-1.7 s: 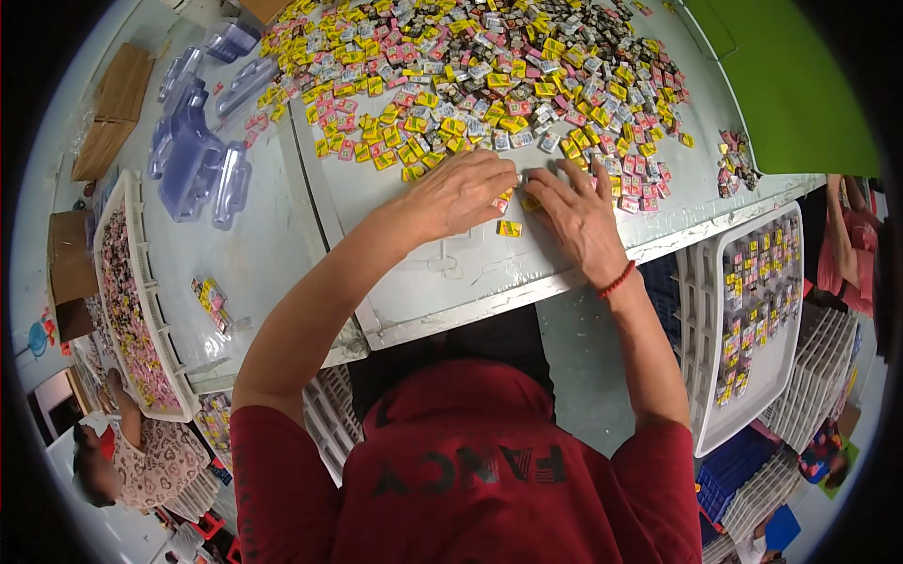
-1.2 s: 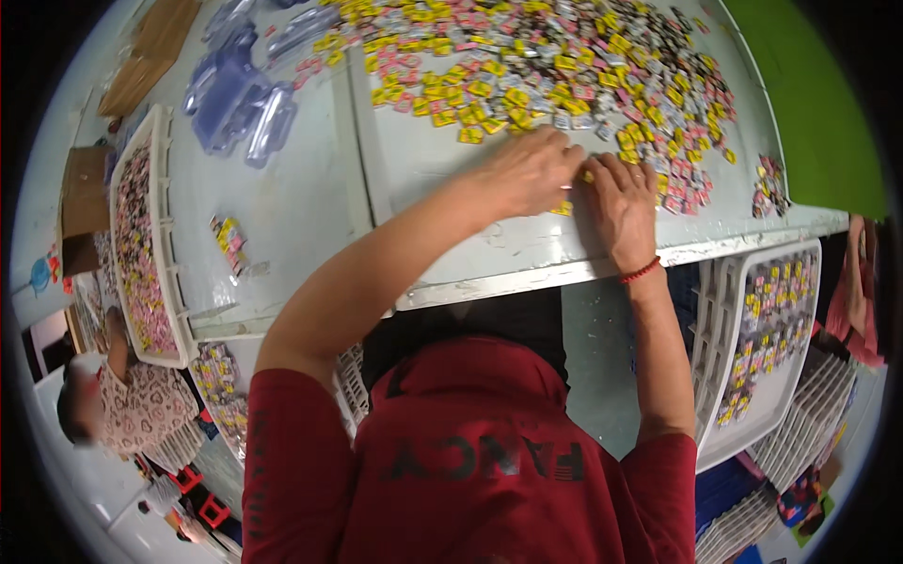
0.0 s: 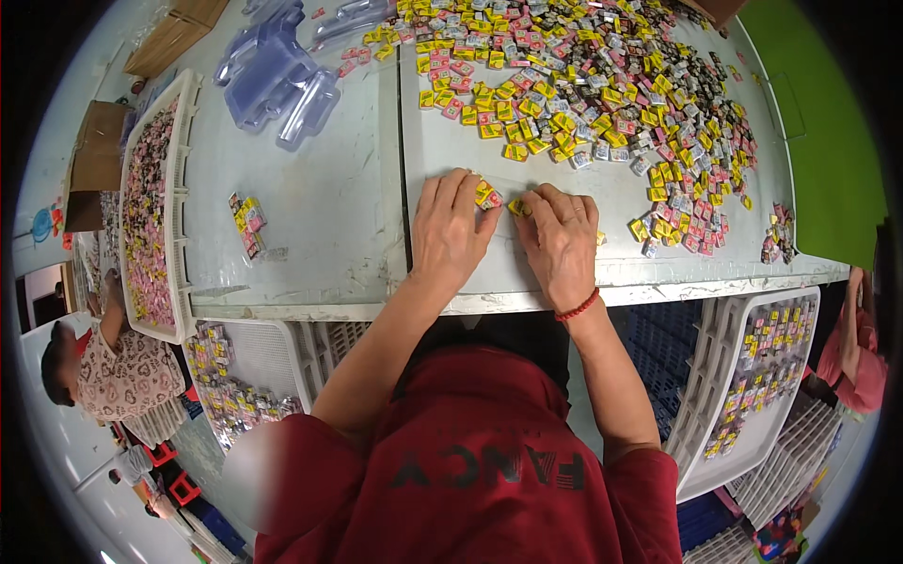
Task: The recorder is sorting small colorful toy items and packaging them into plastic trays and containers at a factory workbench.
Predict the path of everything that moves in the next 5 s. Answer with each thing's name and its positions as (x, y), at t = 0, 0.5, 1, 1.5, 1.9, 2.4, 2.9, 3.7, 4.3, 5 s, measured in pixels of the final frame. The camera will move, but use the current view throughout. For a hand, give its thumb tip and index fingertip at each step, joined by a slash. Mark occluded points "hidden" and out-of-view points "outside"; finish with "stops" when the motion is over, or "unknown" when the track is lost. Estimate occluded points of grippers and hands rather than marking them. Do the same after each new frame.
left hand: (490, 207)/(477, 179) (493, 215)/(479, 185) (495, 216)/(491, 188) (491, 207)/(491, 178) (474, 221)/(478, 192) (461, 217)/(469, 191) (462, 215)/(463, 201) (509, 215)/(514, 198) (530, 136)/(535, 118) (566, 116)/(571, 96)
right hand: (527, 217)/(529, 195) (526, 218)/(529, 194) (525, 219)/(527, 198) (519, 215)/(527, 197) (526, 214)/(530, 198) (528, 215)/(530, 203) (528, 215)/(530, 203) (535, 218)/(534, 199) (575, 139)/(580, 122) (604, 116)/(604, 118)

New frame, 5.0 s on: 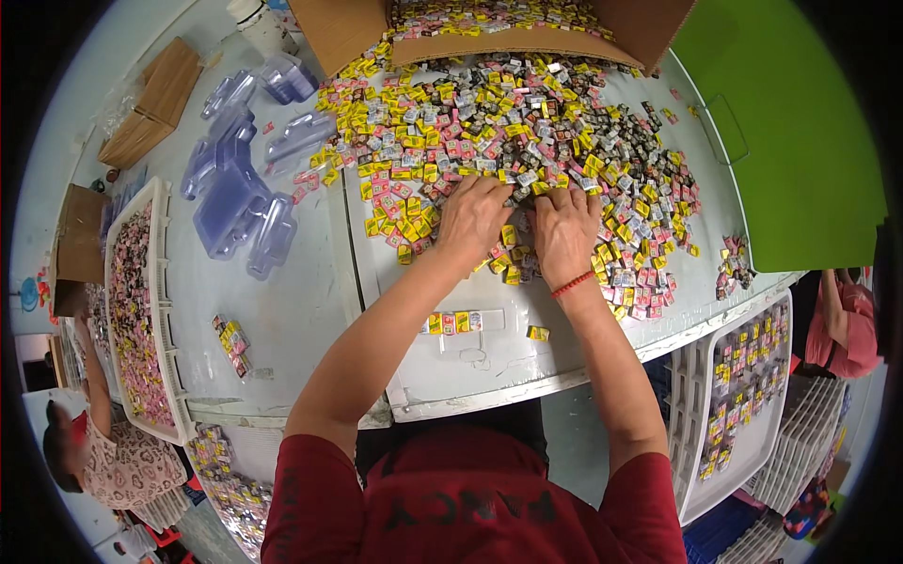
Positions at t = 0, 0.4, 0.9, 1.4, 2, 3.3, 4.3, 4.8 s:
small black packet: hidden (435, 246) (484, 311) (485, 312) hidden (483, 321) stops
small dark brown packet: hidden hidden (517, 310) (496, 312) hidden (496, 320) stops
left hand: (505, 212)/(507, 192) (458, 245)/(450, 225) (486, 324)/(485, 314) (480, 313)/(481, 306) (474, 313)/(478, 304) (479, 231)/(480, 219) (452, 348)/(448, 334) (445, 351)/(447, 339)
right hand: (541, 206)/(542, 206) (531, 196)/(533, 193) (518, 310)/(527, 300) (500, 315)/(505, 305) (497, 323)/(499, 305) (501, 220)/(506, 211) (479, 332)/(480, 322) (474, 337)/(471, 325)

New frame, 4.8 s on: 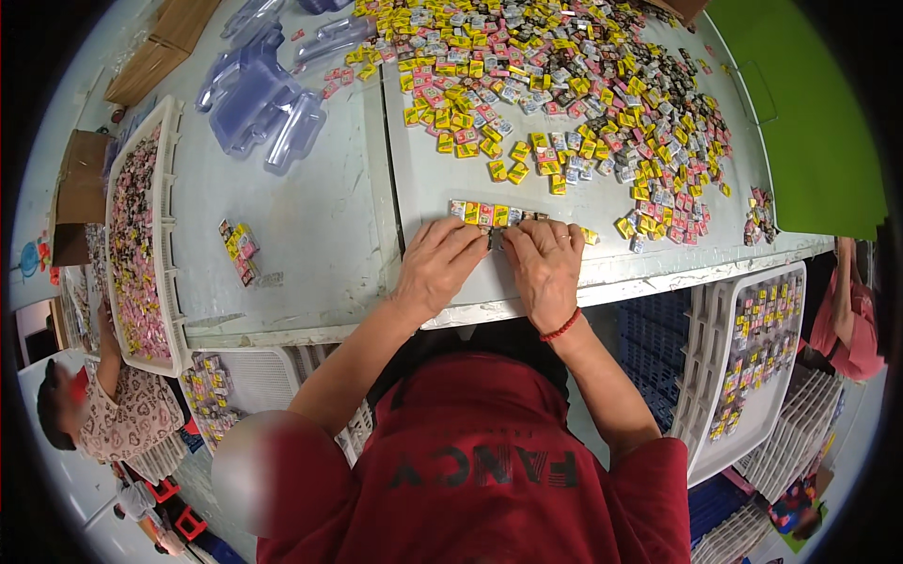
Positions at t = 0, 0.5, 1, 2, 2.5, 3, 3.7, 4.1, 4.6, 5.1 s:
clear plastic blister tray: (498, 226) (498, 226) (501, 227) (501, 225) (487, 230) (439, 237) (242, 250) (235, 248) stops
small yellow packet: (501, 216) (501, 216) (502, 218) (494, 220) (490, 221) (438, 230) (240, 249) (234, 250) (234, 250) hidden
small yellow packet: (588, 235) (588, 235) (589, 236) (512, 234) (505, 242) (465, 232) (246, 229) (239, 230) (239, 230) hidden
small black packet: (529, 216) (529, 216) (528, 220) (519, 214) (518, 220) (453, 209) (232, 231) (226, 232) (226, 232) hidden
small dark brown packet: (542, 217) (542, 217) (543, 222) (533, 210) (530, 221) (458, 199) (226, 223) (221, 226) (221, 226) hidden
small black packet: (495, 237) (489, 231) (489, 239) (480, 242) (476, 243) (454, 255) (256, 247) (250, 244) (250, 244) hidden
small grey packet: (510, 240) (508, 240) (506, 239) (496, 241) (491, 242) (461, 243) (251, 238) (245, 236) (245, 236) hidden
left hand: (478, 257)/(484, 242) (478, 252)/(484, 238) (500, 264)/(504, 201) (489, 255)/(500, 210) (476, 209)/(472, 195) (431, 214)/(431, 210) (241, 241)/(248, 243) (233, 244)/(240, 246) (326, 137)/(314, 134) (306, 143)/(309, 141)
right hand: (511, 244)/(510, 229) (507, 256)/(503, 232) (592, 247)/(595, 223) (515, 260)/(512, 235) (556, 224)/(565, 205) (536, 210)/(540, 194) (538, 208)/(543, 194) (535, 211)/(539, 198) (530, 218)/(533, 204) (517, 223)/(516, 209)

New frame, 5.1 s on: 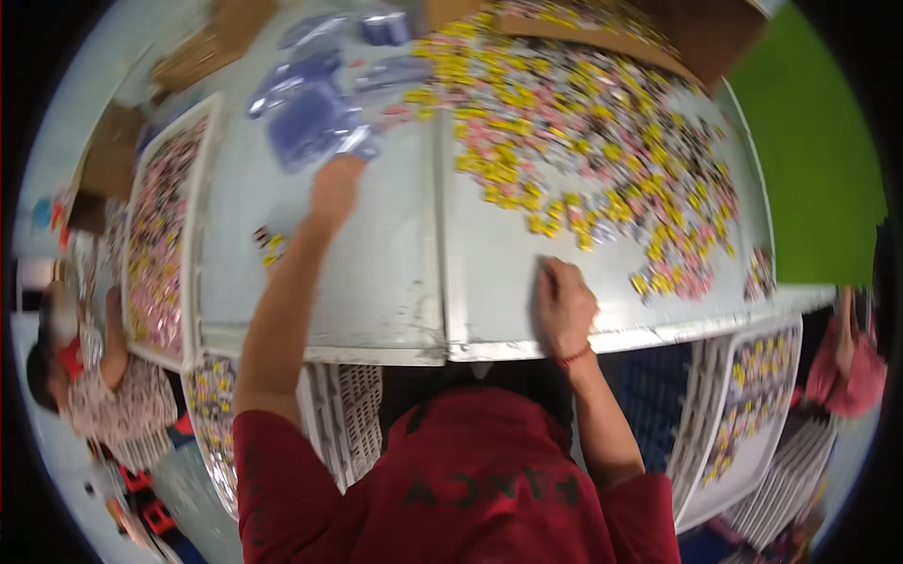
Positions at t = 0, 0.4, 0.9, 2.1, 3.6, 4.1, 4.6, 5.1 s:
clear plastic blister tray: (356, 144) (353, 149) (539, 293) hidden hidden (536, 288) (527, 288) (526, 285)
small yellow packet: hidden hidden hidden (590, 292) hidden hidden (510, 259) hidden
small yellow packet: hidden hidden hidden (605, 302) hidden (583, 301) stops
left hand: (362, 168)/(364, 167) (349, 154)/(345, 160) (506, 316)/(517, 304) (574, 305)/(585, 283) (598, 315)/(611, 300) (524, 249)/(527, 230) (513, 262)/(511, 245) (499, 270)/(506, 255)
right hand: (550, 274)/(552, 262) (546, 275)/(549, 265) (600, 297)/(632, 272) (609, 300)/(613, 282) (655, 270)/(667, 262) (657, 270)/(668, 261) (530, 308)/(537, 292) (532, 306)/(537, 291)

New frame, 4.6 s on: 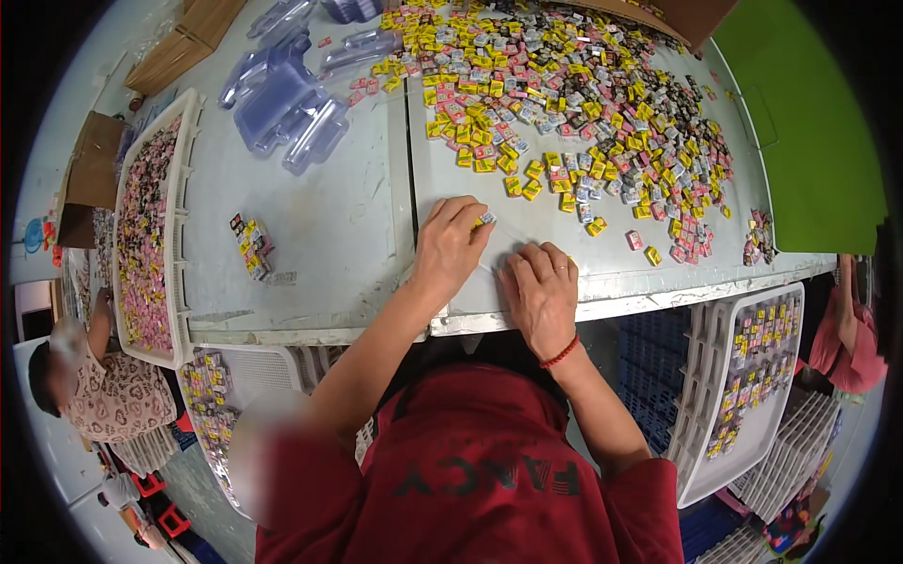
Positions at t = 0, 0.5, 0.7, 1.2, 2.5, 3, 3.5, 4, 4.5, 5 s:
small grey packet: (487, 219) (479, 224) (478, 240) hidden (512, 235) (512, 235) (512, 235) (512, 235) hidden hidden
small black packet: hidden hidden hidden hidden hidden hidden hidden (533, 101) (520, 244) (518, 240)
small black packet: hidden hidden hidden hidden hidden hidden (624, 125) (609, 164) (577, 226) (538, 237)
left hand: (487, 226)/(482, 208) (471, 235)/(478, 219) (469, 247)/(475, 231) (462, 293)/(477, 241) (536, 148)/(549, 132) (540, 147)/(556, 131) (565, 102)/(567, 87) (544, 116)/(537, 99) (517, 255)/(523, 240) (511, 254)/(517, 233)
right hand: (509, 273)/(514, 256) (511, 271)/(514, 254) (519, 271)/(519, 254) (522, 274)/(518, 258) (605, 156)/(608, 137) (592, 126)/(596, 110) (613, 133)/(612, 135) (610, 177)/(597, 170) (573, 238)/(569, 223) (543, 242)/(546, 229)

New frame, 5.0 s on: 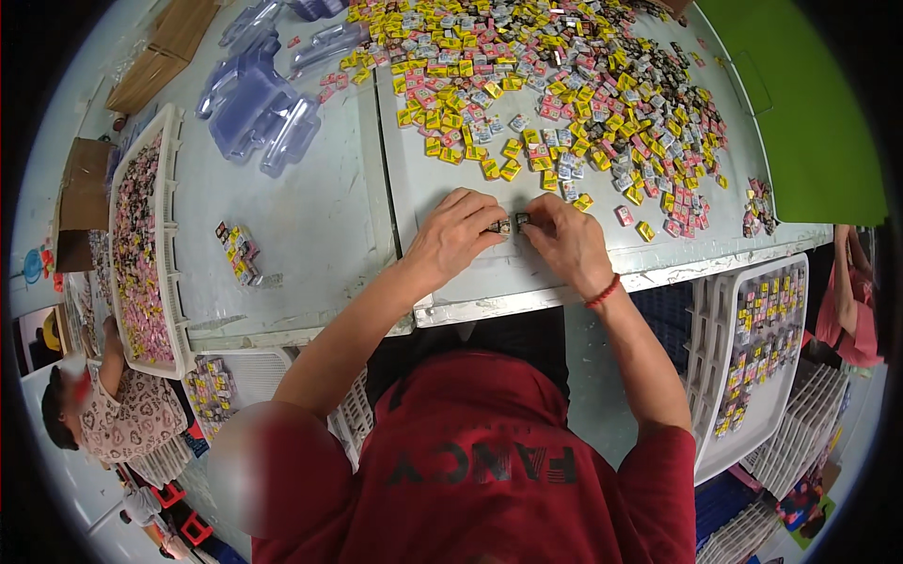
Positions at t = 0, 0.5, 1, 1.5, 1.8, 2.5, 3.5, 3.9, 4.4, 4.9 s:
left hand: (496, 240)/(500, 219) (491, 249)/(488, 214) (501, 244)/(500, 199) (502, 281)/(512, 230) (504, 286)/(508, 238) (500, 308)/(507, 243) (502, 267)/(512, 210) (506, 280)/(512, 221) (469, 261)/(451, 191) (528, 288)/(530, 231)
right hand: (528, 226)/(531, 213) (538, 230)/(543, 212) (567, 240)/(567, 225) (576, 213)/(581, 204) (602, 119)/(609, 113) (587, 46)/(593, 40) (523, 226)/(523, 215) (547, 188)/(551, 173) (546, 153)/(551, 147) (562, 223)/(560, 209)

